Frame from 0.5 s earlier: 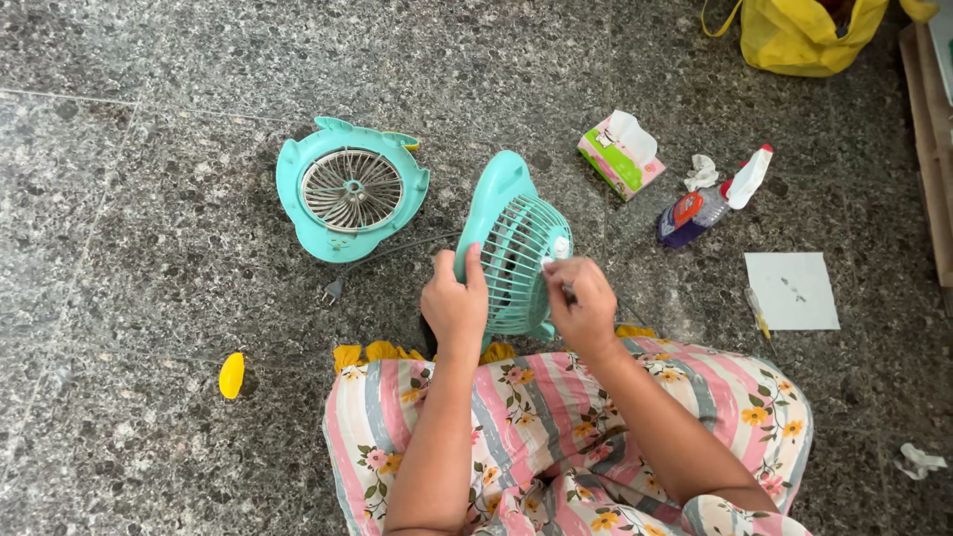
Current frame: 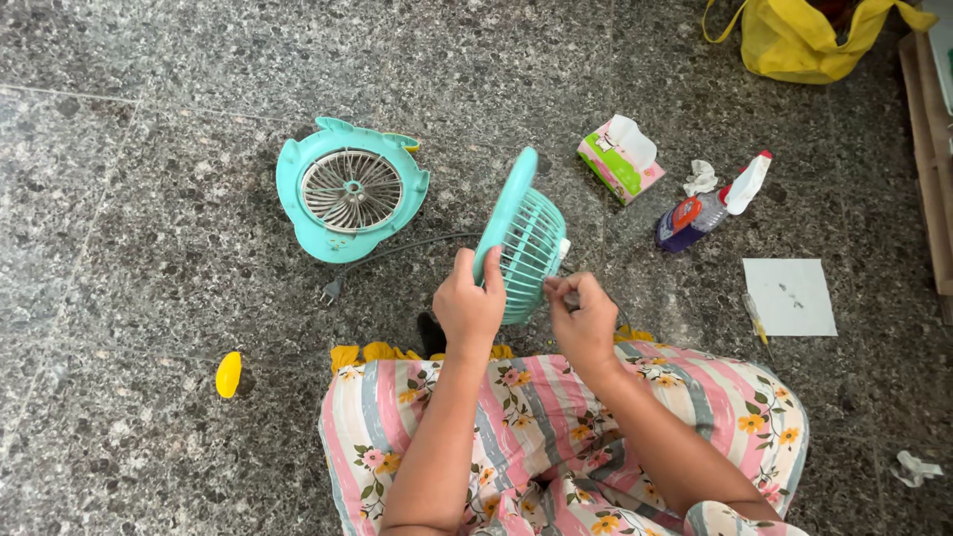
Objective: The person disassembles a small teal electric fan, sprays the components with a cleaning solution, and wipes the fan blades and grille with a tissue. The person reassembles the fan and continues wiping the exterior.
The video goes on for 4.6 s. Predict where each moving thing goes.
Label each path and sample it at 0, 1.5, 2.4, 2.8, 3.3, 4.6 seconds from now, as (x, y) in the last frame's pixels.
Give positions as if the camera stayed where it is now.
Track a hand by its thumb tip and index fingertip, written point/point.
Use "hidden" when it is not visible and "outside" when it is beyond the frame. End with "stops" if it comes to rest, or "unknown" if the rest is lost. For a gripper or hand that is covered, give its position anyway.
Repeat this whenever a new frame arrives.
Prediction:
teal fan body with rear grille: (518, 246) (494, 246) (500, 252) (495, 248) (498, 240) (531, 243)
small wadded tissue: (554, 284) (543, 289) (565, 271) (560, 266) (571, 251) (561, 230)
left hand: (495, 250)/(480, 270) (452, 249)/(451, 268) (437, 247)/(448, 265) (432, 243)/(442, 261) (435, 241)/(444, 257) (550, 208)/(508, 215)
right hand: (551, 286)/(565, 289) (541, 287)/(555, 294) (571, 275)/(563, 263) (564, 276)/(554, 260) (581, 258)/(573, 245) (562, 240)/(564, 238)

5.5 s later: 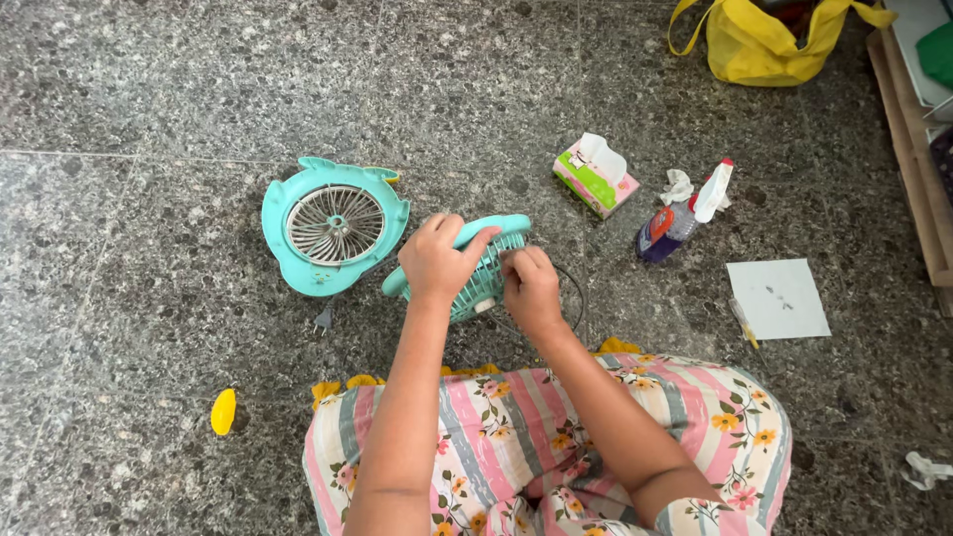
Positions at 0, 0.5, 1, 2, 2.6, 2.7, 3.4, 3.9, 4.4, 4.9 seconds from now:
teal fan body with rear grille: (475, 271) (467, 270) (467, 275) (503, 285) (522, 313) (523, 319) (520, 294) (530, 316) (533, 319) (531, 324)
small wadded tissue: hidden hidden hidden (542, 274) (589, 246) (583, 251) (569, 319) (534, 322) (531, 328) (535, 348)
left hand: (497, 230)/(458, 241) (495, 229)/(454, 242) (495, 233)/(455, 245) (460, 289)/(442, 296) (461, 283)/(445, 281) (496, 298)/(463, 284) (519, 294)/(485, 294) (529, 309)/(500, 317) (533, 310)/(500, 323) (530, 308)/(496, 324)
right hand: (512, 270)/(510, 271) (501, 273)/(497, 269) (503, 277)/(497, 273) (553, 278)/(552, 276) (598, 245)/(599, 251) (591, 248)/(591, 254) (577, 318)/(578, 316) (552, 349)/(543, 345) (541, 353)/(536, 353) (548, 366)/(540, 367)

